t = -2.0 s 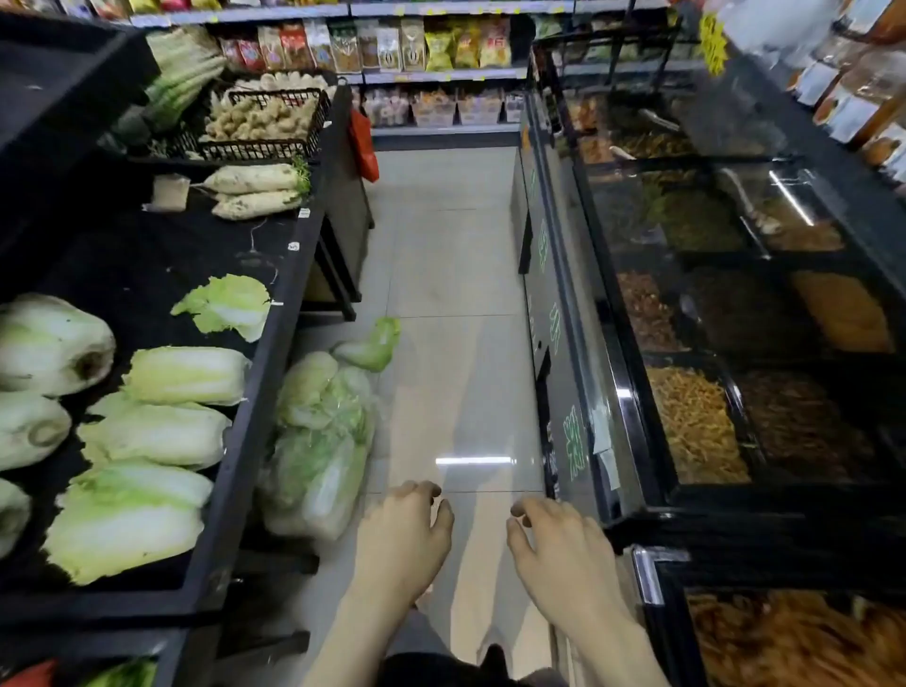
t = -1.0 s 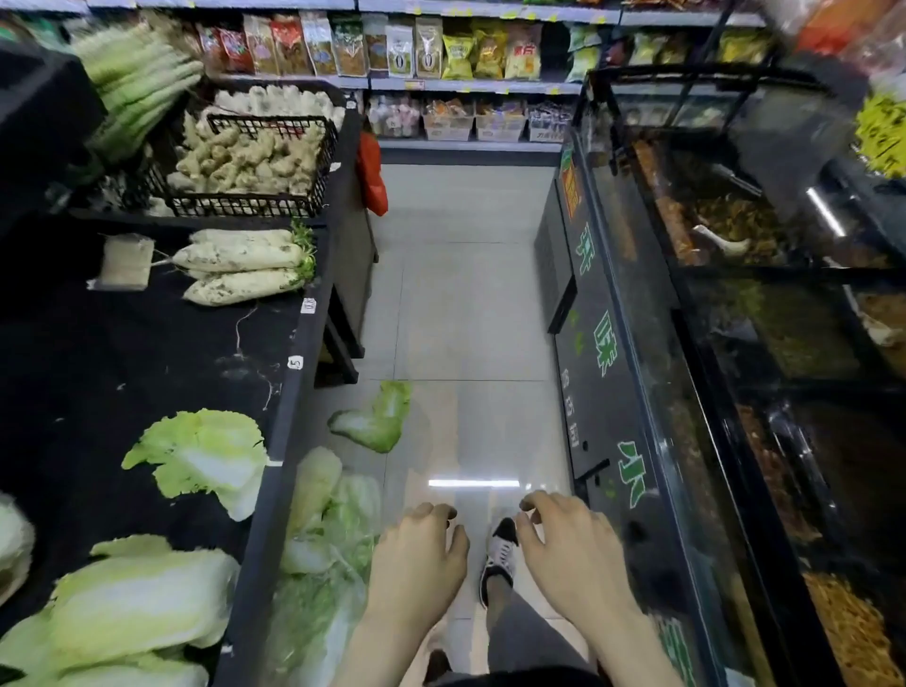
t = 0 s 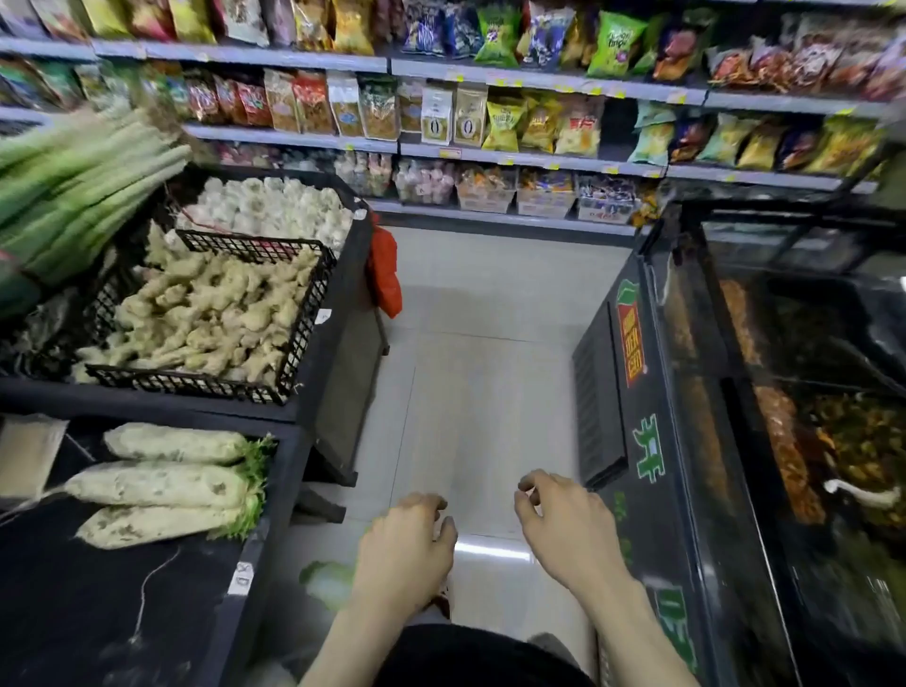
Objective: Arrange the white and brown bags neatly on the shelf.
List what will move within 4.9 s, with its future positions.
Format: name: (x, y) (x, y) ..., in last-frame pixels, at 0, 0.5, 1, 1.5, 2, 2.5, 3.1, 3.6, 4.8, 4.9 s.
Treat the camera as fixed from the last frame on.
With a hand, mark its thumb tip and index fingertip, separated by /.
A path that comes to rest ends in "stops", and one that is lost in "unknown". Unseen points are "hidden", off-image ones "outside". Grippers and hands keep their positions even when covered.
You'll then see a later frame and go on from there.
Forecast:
left hand: (447, 510)/(446, 495) (475, 319)/(475, 320) (506, 198)/(503, 202) (461, 134)/(458, 140) (443, 86)/(442, 94) (423, 45)/(419, 56) (418, 64)/(418, 70) (440, 113)/(437, 109) (443, 120)/(419, 120) (439, 120)/(414, 122)
right hand: (524, 488)/(522, 488) (524, 333)/(523, 343) (548, 192)/(546, 202) (497, 126)/(499, 136) (475, 89)/(478, 99) (453, 44)/(454, 53) (445, 61)/(446, 67) (466, 111)/(469, 109) (471, 130)/(484, 130) (472, 130)/(484, 130)

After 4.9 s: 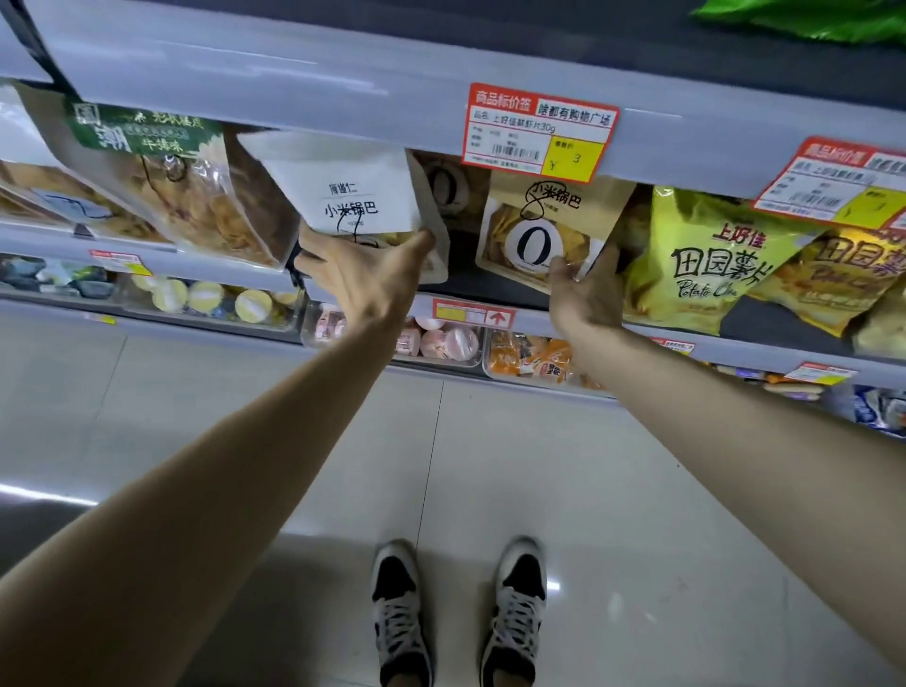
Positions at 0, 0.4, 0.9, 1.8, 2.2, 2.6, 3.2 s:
white rice crisp bag: (354, 205) (306, 213) (327, 226) (285, 269) (462, 262) (558, 233) (549, 239)
brown rice crisp bag: (545, 231) (545, 232) (544, 230) (422, 213) (403, 217) stops
left hand: (432, 238)/(331, 224) (394, 246)/(285, 228) (411, 265)/(303, 230) (371, 307)/(279, 270) (536, 322)/(422, 263) (614, 274)/(498, 222) (544, 317)/(482, 238)
right hand: (561, 253)/(606, 238) (573, 263)/(604, 242) (573, 269)/(603, 238) (433, 233)/(468, 199) (544, 309)/(537, 293) (624, 291)/(601, 266) (572, 266)/(588, 245)

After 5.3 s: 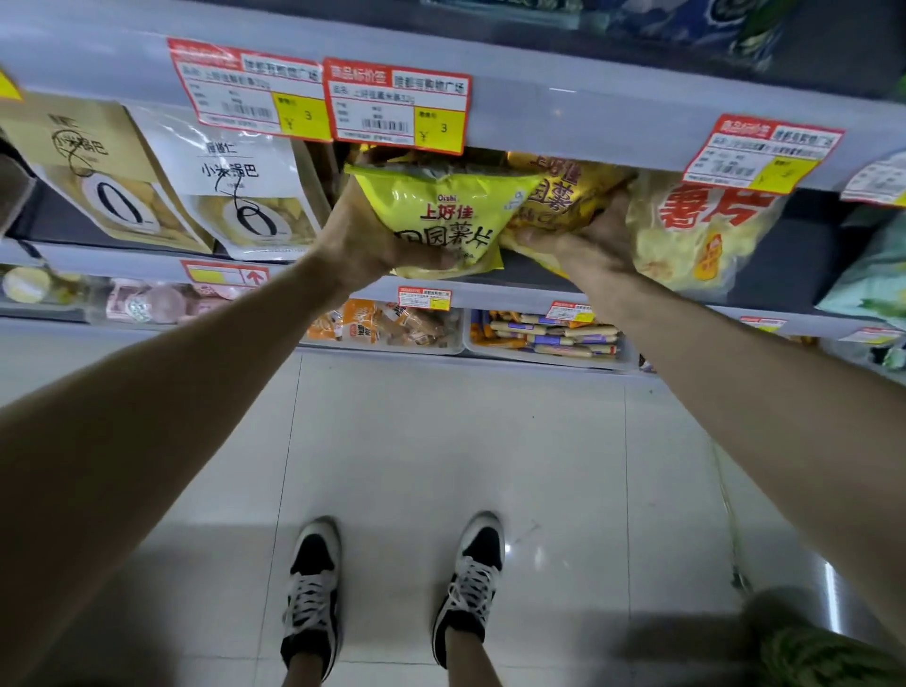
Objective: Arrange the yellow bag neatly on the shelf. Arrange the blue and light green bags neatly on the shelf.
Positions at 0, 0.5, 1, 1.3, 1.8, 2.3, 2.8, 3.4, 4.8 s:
lime-yellow potato chip bag: hidden hidden (266, 312) (292, 318) (518, 246) (553, 210) (556, 220) (547, 224) (735, 272)
golden-orange potato chip bag: (559, 198) (476, 197) (386, 195) (383, 206) (383, 206) (383, 206) (383, 206) (383, 206) hidden

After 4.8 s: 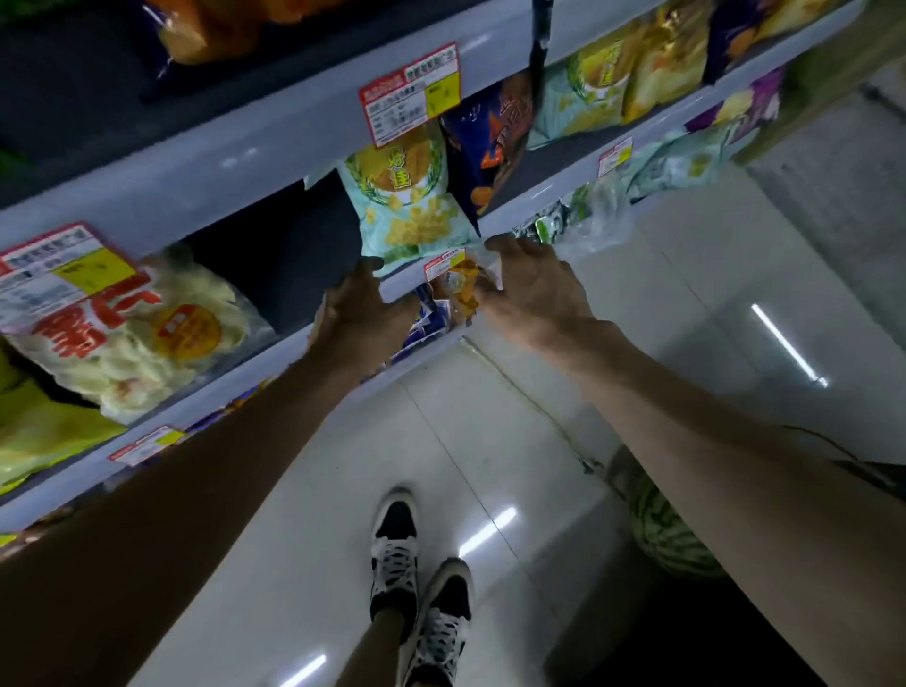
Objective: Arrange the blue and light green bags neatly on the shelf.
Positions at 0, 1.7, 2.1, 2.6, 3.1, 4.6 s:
dark blue and orange chip bag: (488, 139) (541, 109) (591, 115) (587, 128) (567, 199) (624, 68)
light green corn snack bag: (587, 85) (633, 60) (628, 54) (619, 62) (536, 124) (516, 134)
left hand: (420, 294)/(382, 259) (545, 145)/(475, 104) (556, 168)/(518, 120) (553, 191)/(521, 140) (538, 255)/(521, 217) (636, 143)/(587, 122)
right hand: (476, 276)/(492, 246) (594, 111)/(615, 73) (598, 97)/(614, 49) (598, 105)/(595, 58) (542, 145)/(538, 95) (593, 90)/(633, 35)

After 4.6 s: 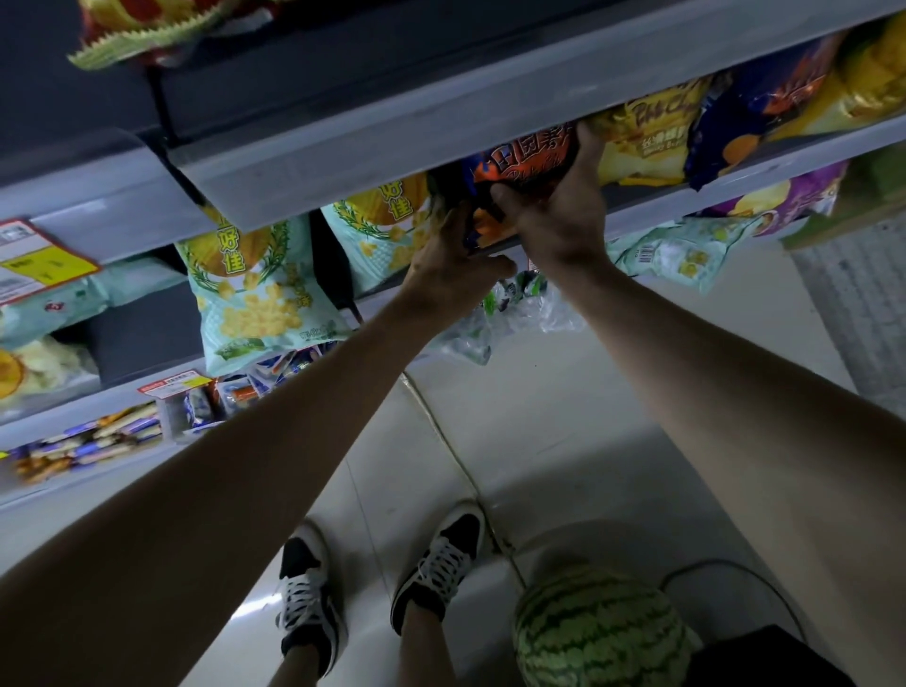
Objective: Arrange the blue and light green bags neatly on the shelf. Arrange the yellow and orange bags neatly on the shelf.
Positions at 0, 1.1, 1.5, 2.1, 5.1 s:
light green corn snack bag: (255, 288) (258, 279) (202, 277) (234, 271) (308, 269)
left hand: (520, 271)/(494, 218) (293, 289)/(268, 279) unknown
right hand: (491, 188)/(571, 122) (348, 326)/(371, 289) (239, 337)/(271, 262) (281, 345)/(310, 265) unknown

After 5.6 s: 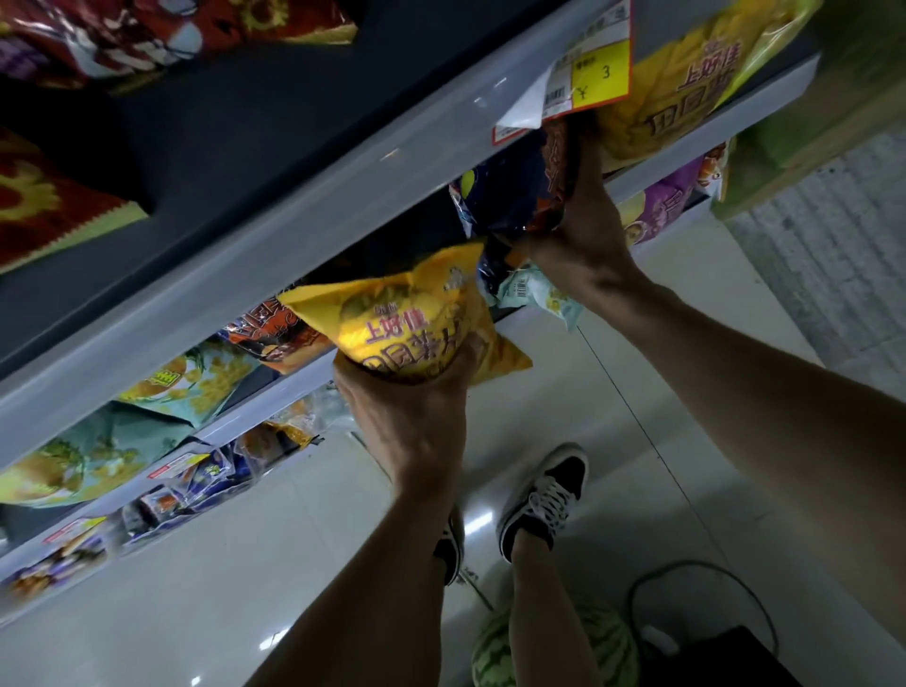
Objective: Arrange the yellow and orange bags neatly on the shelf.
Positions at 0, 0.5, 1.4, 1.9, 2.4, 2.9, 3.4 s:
golden-orange potato chip bag: hidden (368, 392) (555, 235) (529, 209) (507, 187) stops

